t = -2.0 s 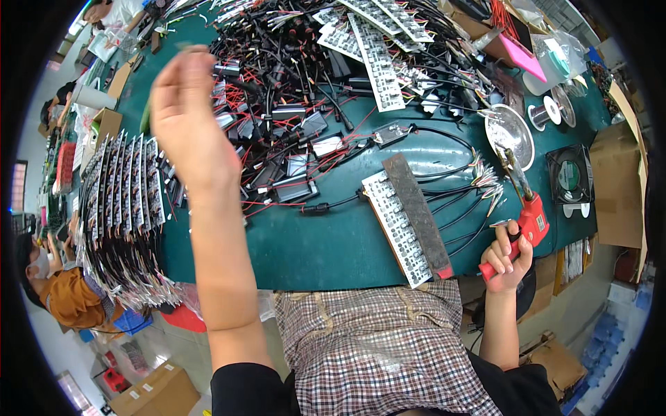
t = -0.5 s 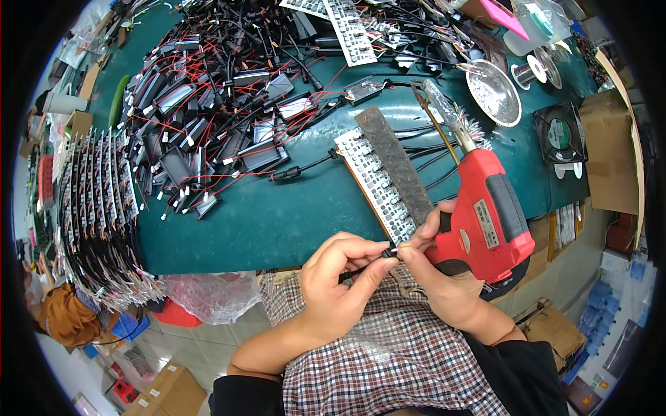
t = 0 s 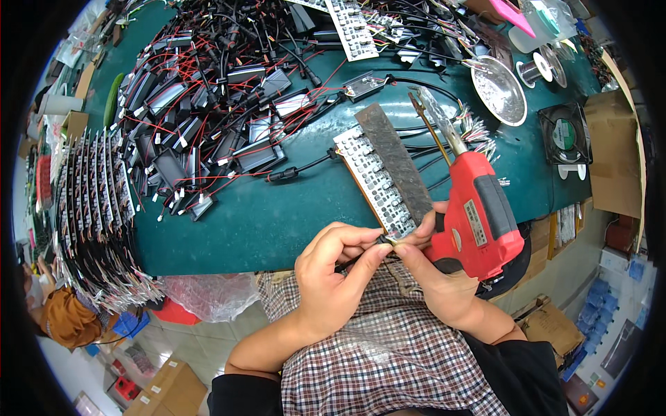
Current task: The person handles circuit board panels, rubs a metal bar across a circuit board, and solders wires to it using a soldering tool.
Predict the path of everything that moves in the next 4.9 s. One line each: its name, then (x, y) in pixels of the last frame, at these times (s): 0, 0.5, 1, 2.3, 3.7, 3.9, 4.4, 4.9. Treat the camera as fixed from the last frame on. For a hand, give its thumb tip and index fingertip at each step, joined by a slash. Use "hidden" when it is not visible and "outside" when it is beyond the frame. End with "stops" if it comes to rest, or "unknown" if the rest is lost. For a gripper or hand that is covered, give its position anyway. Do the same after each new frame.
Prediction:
red soldering gun: (472, 187) (483, 222) (458, 241) (458, 238) (468, 248) stops
short black connector cable: (352, 261) (328, 184) (334, 179) (339, 177) (329, 177) stops
left hand: (380, 245)/(370, 230) (338, 181)/(332, 173) (341, 175)/(336, 169) (341, 175)/(338, 170) (339, 173)/(334, 166) stops
right hand: (402, 252)/(432, 201) (442, 287)/(444, 268) (428, 280)/(430, 259) (427, 279)/(429, 262) (434, 285)/(438, 267) stops

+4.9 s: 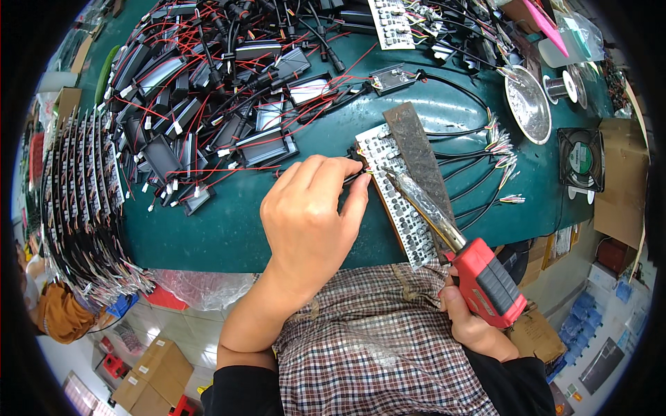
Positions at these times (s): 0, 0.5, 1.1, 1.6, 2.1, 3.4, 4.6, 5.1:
left hand: (356, 177)/(350, 172) (360, 178)/(352, 170) (361, 178)/(354, 172) (361, 179)/(354, 173) (361, 179)/(354, 174) (361, 179)/(356, 175) (358, 178)/(363, 166) (354, 178)/(361, 167)

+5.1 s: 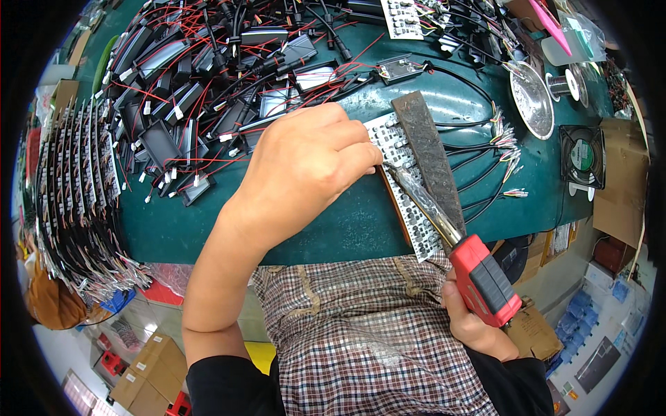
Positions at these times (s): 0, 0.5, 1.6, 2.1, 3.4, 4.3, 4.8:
red soldering gun: (472, 258) (473, 256) (486, 263) (480, 264) (472, 259) (486, 262) (503, 258)
right hand: (439, 290)/(445, 271) (437, 290)/(444, 274) (443, 297)/(448, 283) (441, 298)/(448, 278) (438, 291)/(444, 275) (446, 294)/(451, 278) (459, 287)/(462, 266)

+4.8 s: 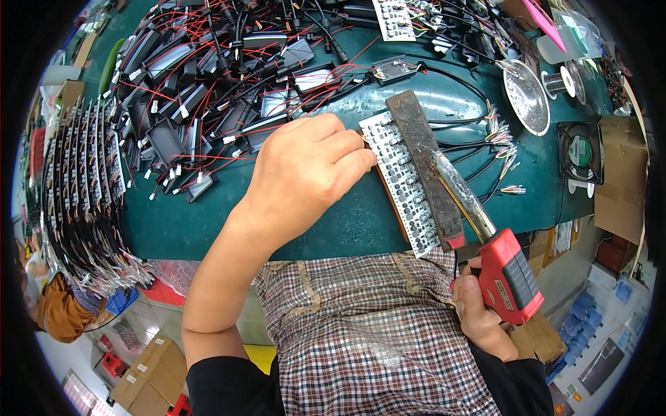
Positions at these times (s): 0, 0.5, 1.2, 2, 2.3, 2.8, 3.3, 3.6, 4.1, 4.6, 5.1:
red soldering gun: (502, 254) (505, 252) (507, 247) (508, 252) (505, 252) (498, 209) (501, 210) (510, 212) (518, 227) (504, 234) (522, 226)
short black connector cable: hidden hidden hidden (257, 92) (311, 166) (373, 251) (379, 262) (383, 268) (417, 258) (410, 247) (399, 238)
right hand: (458, 284)/(460, 263) (467, 277)/(473, 255) (474, 271)/(479, 250) (471, 275)/(476, 255) (466, 278)/(471, 257) (426, 267)/(454, 220) (428, 260)/(458, 209) (433, 258)/(470, 210) (438, 261)/(474, 224) (427, 260)/(457, 236) (441, 253)/(477, 221)

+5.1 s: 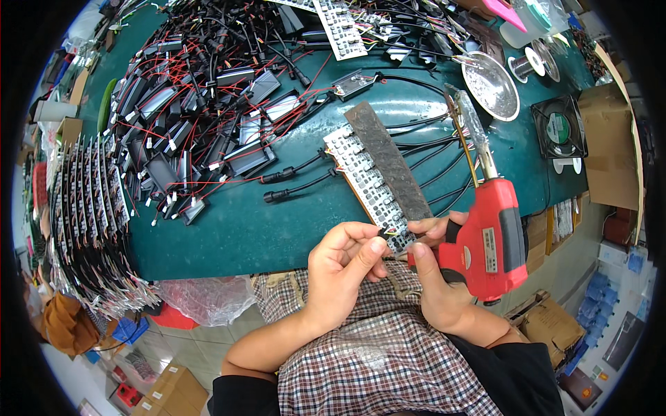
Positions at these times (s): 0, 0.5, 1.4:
red soldering gun: (494, 210) (504, 222) (459, 249)
short black connector cable: (375, 239) (323, 206) (332, 189)
left hand: (378, 241)/(378, 230) (333, 199)/(332, 191) (335, 186)/(330, 182)
right hand: (416, 249)/(446, 213) (438, 262)/(459, 226) (429, 288)/(433, 270)

